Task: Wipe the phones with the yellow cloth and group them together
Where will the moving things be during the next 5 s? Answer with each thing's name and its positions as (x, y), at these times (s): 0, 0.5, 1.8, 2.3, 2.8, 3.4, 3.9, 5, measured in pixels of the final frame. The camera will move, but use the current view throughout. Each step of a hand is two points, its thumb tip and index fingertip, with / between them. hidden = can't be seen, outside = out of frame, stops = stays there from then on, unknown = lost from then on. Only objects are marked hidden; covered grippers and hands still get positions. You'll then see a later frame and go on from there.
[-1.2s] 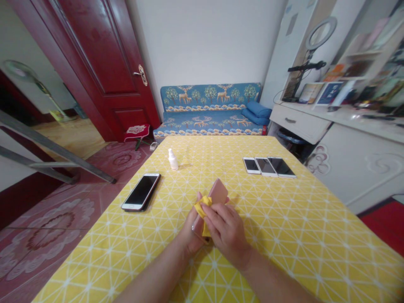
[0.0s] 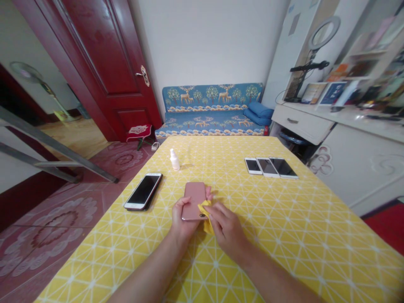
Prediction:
yellow cloth: (205, 213) (194, 258) (194, 258) (194, 258) (193, 249) (195, 249) (204, 227) (196, 205)
white phone with pink back: (194, 201) (204, 194) (298, 194) (304, 196) stops
white phone in brown case: (143, 190) (143, 190) (143, 190) (143, 190) (143, 190) (146, 188) (182, 189) (205, 197)
left hand: (193, 197)/(204, 186) (201, 192)/(198, 182) (217, 205)/(220, 199) (214, 201)/(216, 195) (178, 187)/(182, 183) (156, 191)/(135, 183) (186, 186)/(183, 185) (195, 191)/(214, 196)
right hand: (213, 215)/(201, 206) (206, 220)/(212, 200) (296, 202)/(296, 192) (240, 221)/(238, 209) (197, 238)/(195, 239) (197, 238)/(198, 240) (203, 219)/(203, 216) (200, 225)/(189, 208)

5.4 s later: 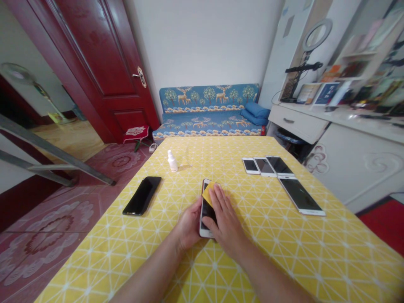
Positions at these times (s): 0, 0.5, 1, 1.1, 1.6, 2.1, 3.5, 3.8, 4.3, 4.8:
yellow cloth: (208, 193) (207, 207) (199, 233) (209, 224) (204, 209) (214, 202) (204, 209) (223, 195) (202, 214) (196, 256)
white phone in brown case: (208, 209) (214, 215) (214, 230) (214, 234) (209, 209) (214, 214) (209, 220) (209, 223) (192, 206) (195, 200)
left hand: (204, 196)/(219, 200) (211, 204)/(223, 209) unknown
right hand: (205, 216)/(210, 189) (203, 222)/(210, 189) (201, 220)/(196, 195) (214, 204)/(210, 185) (206, 215)/(203, 207) (217, 206)/(213, 196) (209, 214)/(201, 205) (228, 196)/(221, 187) (207, 215)/(198, 209) (197, 228)/(203, 209)

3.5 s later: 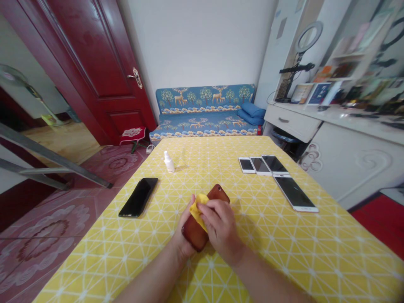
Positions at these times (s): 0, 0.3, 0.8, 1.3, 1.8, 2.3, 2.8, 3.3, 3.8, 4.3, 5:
yellow cloth: (199, 209) (218, 194) (196, 213) (190, 255) (190, 255) (190, 255) (190, 255) (190, 255) (190, 255) (183, 252) (184, 244)
white phone in brown case: (205, 219) (205, 223) (187, 206) (190, 200) (223, 205) (245, 190) (267, 188) (269, 186) (272, 190) stops
black phone with back sticker: (138, 197) (138, 197) (138, 197) (138, 197) (138, 197) (138, 197) (138, 197) (138, 197) (139, 196) (143, 190) (144, 185)
left hand: (200, 200)/(211, 203) (202, 213)/(217, 205) (183, 200)/(196, 190) (188, 190)/(189, 184) (217, 213)/(214, 189) (213, 210)/(214, 197) (215, 211)/(216, 201) (215, 211)/(215, 199) (163, 190)/(154, 181) (150, 194)/(129, 187) (156, 193)/(133, 188)
right hand: (204, 213)/(197, 205) (224, 196)/(217, 186) (203, 215)/(194, 209) (193, 228)/(200, 209) (225, 205)/(223, 193) (245, 201)/(247, 189) (262, 195)/(271, 188) (264, 192)/(270, 184) (231, 193)/(226, 188) (183, 278)/(179, 228) (191, 246)/(186, 238)

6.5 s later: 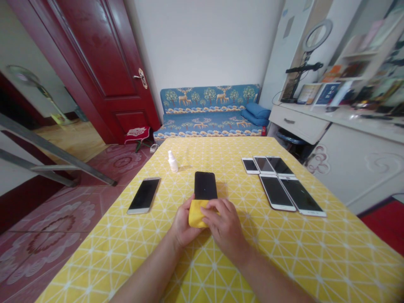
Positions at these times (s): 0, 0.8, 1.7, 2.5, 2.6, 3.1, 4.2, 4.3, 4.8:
yellow cloth: (198, 213) (225, 186) (190, 224) (234, 185) (234, 184) (230, 190) (226, 188) (223, 192) (209, 251)
black phone with back sticker: (205, 193) (217, 223) (207, 198) (218, 220) (217, 219) (208, 212) (212, 212) (208, 207) (189, 195)
left hand: (198, 196)/(207, 200) (214, 204)/(232, 222) (195, 194)/(216, 203) (214, 207)/(222, 202) (215, 207)/(223, 203) (206, 203)/(224, 210) (209, 202)/(221, 204) (204, 199)/(214, 201) (183, 189)/(195, 184)
right hand: (206, 215)/(199, 210) (226, 197)/(221, 188) (201, 225)/(194, 226) (238, 190)/(234, 189) (237, 190)/(233, 189) (233, 194)/(228, 183) (233, 194)/(226, 185) (228, 197)/(221, 189) (205, 224)/(204, 218)

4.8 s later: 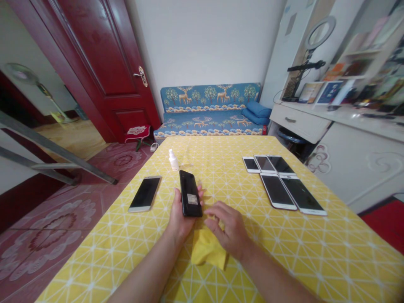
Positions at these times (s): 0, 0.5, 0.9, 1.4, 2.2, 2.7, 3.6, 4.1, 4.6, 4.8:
yellow cloth: (209, 249) (209, 249) (209, 249) (209, 249) (209, 249) (209, 249) (228, 201) (209, 201) (242, 181) (226, 183)
black phone with back sticker: (190, 194) (224, 193) (221, 189) (254, 186) (254, 184) (257, 186) stops
gold phone: (145, 194) (145, 194) (145, 194) (145, 194) (144, 193) (152, 189) (193, 189) (215, 185) (230, 209) (226, 214)
left hand: (184, 187)/(195, 183) (212, 203)/(211, 188) (216, 206)/(215, 190) (215, 204)/(215, 195) (167, 187)/(163, 179) (161, 194)/(142, 183) (189, 187)/(200, 183) (206, 184)/(222, 187) (224, 195)/(241, 207) (223, 193)/(236, 204)
right hand: (206, 222)/(205, 216) (235, 198)/(232, 187) (223, 210)/(217, 197) (243, 195)/(242, 185) (243, 190)/(242, 181) (239, 189)/(237, 184) (227, 195)/(227, 201) (214, 206)/(206, 204) (245, 185)/(241, 177) (232, 194)/(223, 184)

